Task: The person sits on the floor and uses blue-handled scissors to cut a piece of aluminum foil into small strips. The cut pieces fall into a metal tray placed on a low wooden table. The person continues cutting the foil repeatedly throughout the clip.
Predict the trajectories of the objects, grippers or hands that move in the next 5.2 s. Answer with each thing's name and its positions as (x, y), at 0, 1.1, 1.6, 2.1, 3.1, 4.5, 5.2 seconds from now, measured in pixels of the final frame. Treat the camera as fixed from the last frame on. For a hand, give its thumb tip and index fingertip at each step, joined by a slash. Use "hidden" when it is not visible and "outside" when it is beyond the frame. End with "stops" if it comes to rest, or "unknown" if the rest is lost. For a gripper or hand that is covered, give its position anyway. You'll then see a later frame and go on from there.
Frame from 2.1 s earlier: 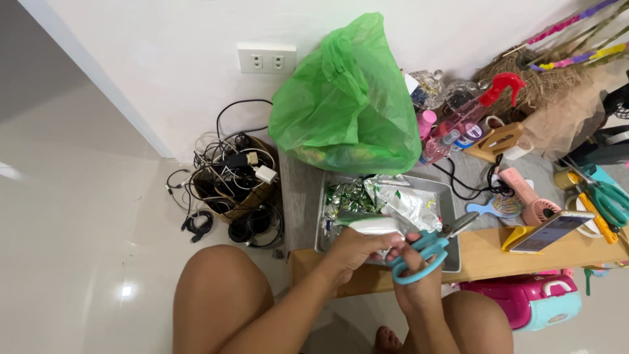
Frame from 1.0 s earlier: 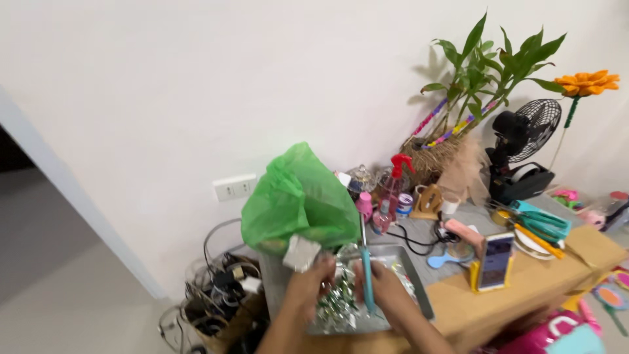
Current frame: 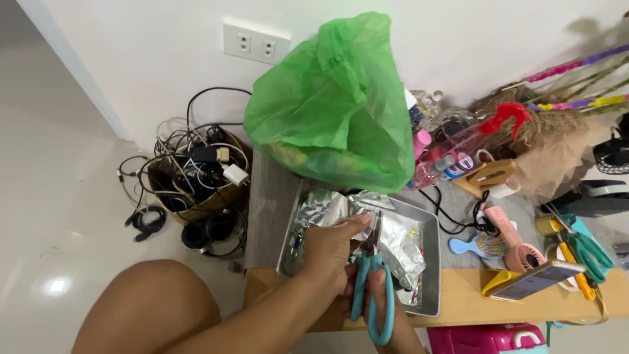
blue-handled scissors: (374, 273) (386, 271) (388, 267) (397, 262) (386, 267) stops
silver foil piece: (329, 210) (360, 203) (350, 199) (362, 200) (355, 200) stops
left hand: (369, 219)/(365, 222) (382, 212)/(377, 221) (385, 218)/(381, 225) (387, 225)/(380, 227) (382, 215)/(380, 224) (381, 212)/(382, 217) (383, 215)/(382, 227)
right hand: (383, 271)/(350, 272) (396, 266)/(362, 266) (397, 262)/(365, 275) (404, 257)/(376, 272) (391, 262)/(366, 280) stops

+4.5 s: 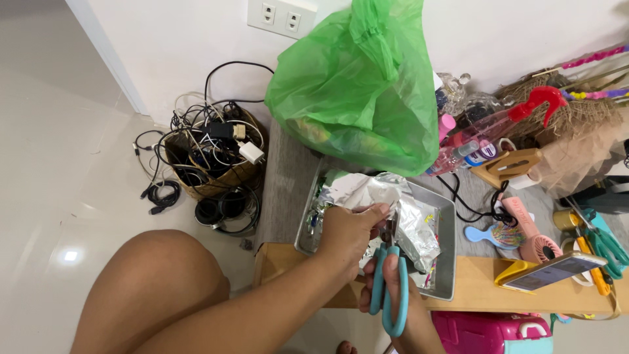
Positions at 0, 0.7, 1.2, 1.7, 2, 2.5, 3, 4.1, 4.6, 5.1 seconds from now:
blue-handled scissors: (389, 262) (390, 260) (395, 260) (384, 266) (390, 263) (395, 260) (400, 256) (394, 259) (399, 259) (406, 256)
silver foil piece: (362, 193) (358, 196) (362, 198) (357, 191) (365, 195) (361, 197) (373, 202) stops
left hand: (386, 206)/(387, 211) (388, 209)/(386, 221) (391, 215)/(390, 222) (383, 203)/(379, 216) (390, 206)/(390, 213) (392, 213)/(383, 229) (395, 219)/(389, 227) (385, 204)/(383, 212) (392, 216)/(388, 226) (392, 227)/(384, 232)
right hand: (394, 255)/(367, 272) (393, 255)/(367, 276) (398, 252)/(373, 273) (392, 262)/(358, 267) (394, 257)/(368, 276) (399, 255)/(372, 274) (405, 250)/(380, 268) (395, 254)/(372, 275) (405, 253)/(378, 274) (412, 250)/(385, 268)

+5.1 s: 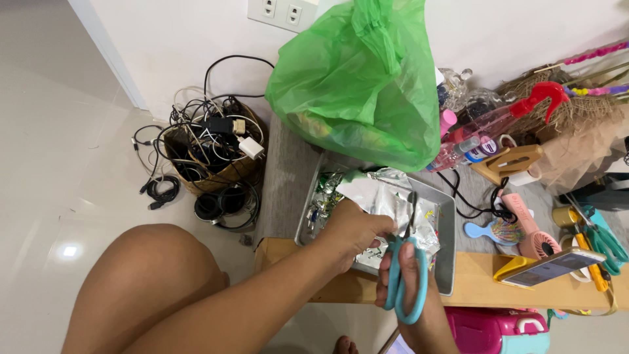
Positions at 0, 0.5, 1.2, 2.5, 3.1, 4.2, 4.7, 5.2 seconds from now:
blue-handled scissors: (407, 253) (391, 260) (399, 259) (396, 258) (404, 256) (392, 261) (397, 257) (401, 257)
silver foil piece: (374, 196) (362, 183) (369, 195) (369, 188) (378, 193) (365, 176) (368, 179) (373, 185)
left hand: (393, 224)/(385, 229) (388, 199)/(382, 215) (390, 217)/(384, 226) (392, 207)/(387, 219) (399, 222)/(393, 222) (389, 196)/(379, 212) (397, 206)/(383, 221) (398, 210)/(386, 222)
right hand: (413, 246)/(385, 265) (396, 258)/(364, 260) (404, 251)/(374, 267) (400, 252)/(373, 272) (412, 250)/(382, 266) (401, 255)/(368, 264) (402, 252)/(376, 272) (407, 250)/(378, 267)

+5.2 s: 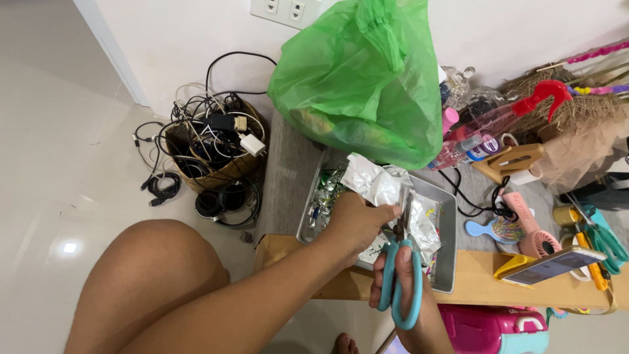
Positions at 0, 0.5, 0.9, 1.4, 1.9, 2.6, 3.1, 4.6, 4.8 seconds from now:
silver foil piece: (374, 183) (381, 183) (368, 173) (371, 179) (380, 184) (374, 175) (375, 169) (382, 177) (386, 182)
left hand: (398, 209)/(387, 220) (401, 210)/(396, 218) (392, 196)/(388, 204) (397, 204)/(386, 221) (400, 212)/(395, 217) (397, 204)/(390, 216) (395, 197)/(387, 208) (395, 195)/(386, 182) (399, 203)/(390, 176)

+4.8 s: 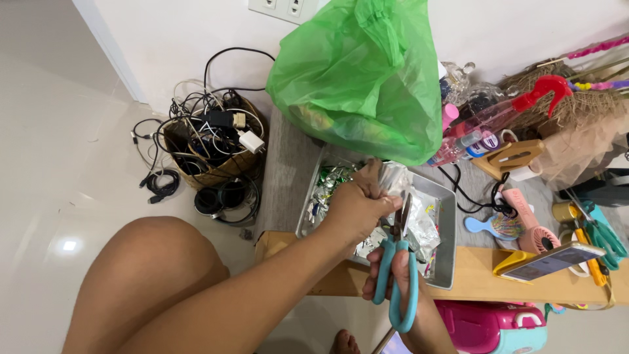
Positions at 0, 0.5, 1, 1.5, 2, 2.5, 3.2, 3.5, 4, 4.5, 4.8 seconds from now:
left hand: (400, 201)/(391, 174) (402, 201)/(389, 205) (399, 209)/(395, 205) (397, 210)/(391, 206) (399, 200)/(382, 196) (395, 197)/(379, 194) (399, 206)/(387, 201) (400, 215)/(389, 216) (401, 209)/(387, 200) (398, 201)/(388, 204) (397, 203)/(389, 206)
right hand: (407, 252)/(373, 261) (402, 248)/(377, 267) (416, 247)/(381, 263) (414, 246)/(381, 262) (414, 248)/(380, 256) (409, 251)/(373, 260) (411, 248)/(381, 264) (416, 247)/(383, 263) (422, 249)/(382, 258) (408, 248)/(372, 260) (404, 248)/(376, 266)

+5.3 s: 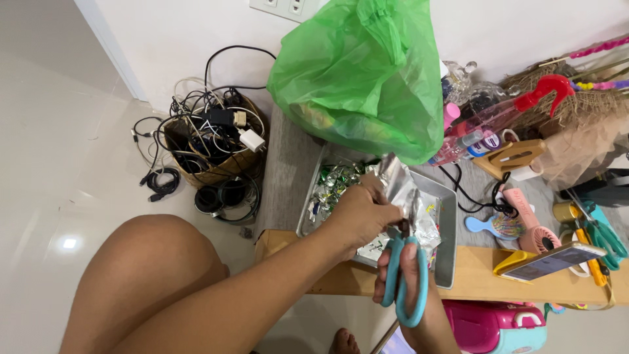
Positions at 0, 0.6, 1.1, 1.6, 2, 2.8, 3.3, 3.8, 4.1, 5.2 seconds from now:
left hand: (403, 212)/(387, 205) (404, 211)/(391, 209) (401, 206)/(387, 204) (404, 216)/(388, 214) (402, 217)/(388, 205) (400, 207)/(393, 210) (397, 213)/(390, 215) (397, 202)/(388, 204) (398, 202)/(389, 204) (396, 200)/(397, 196)

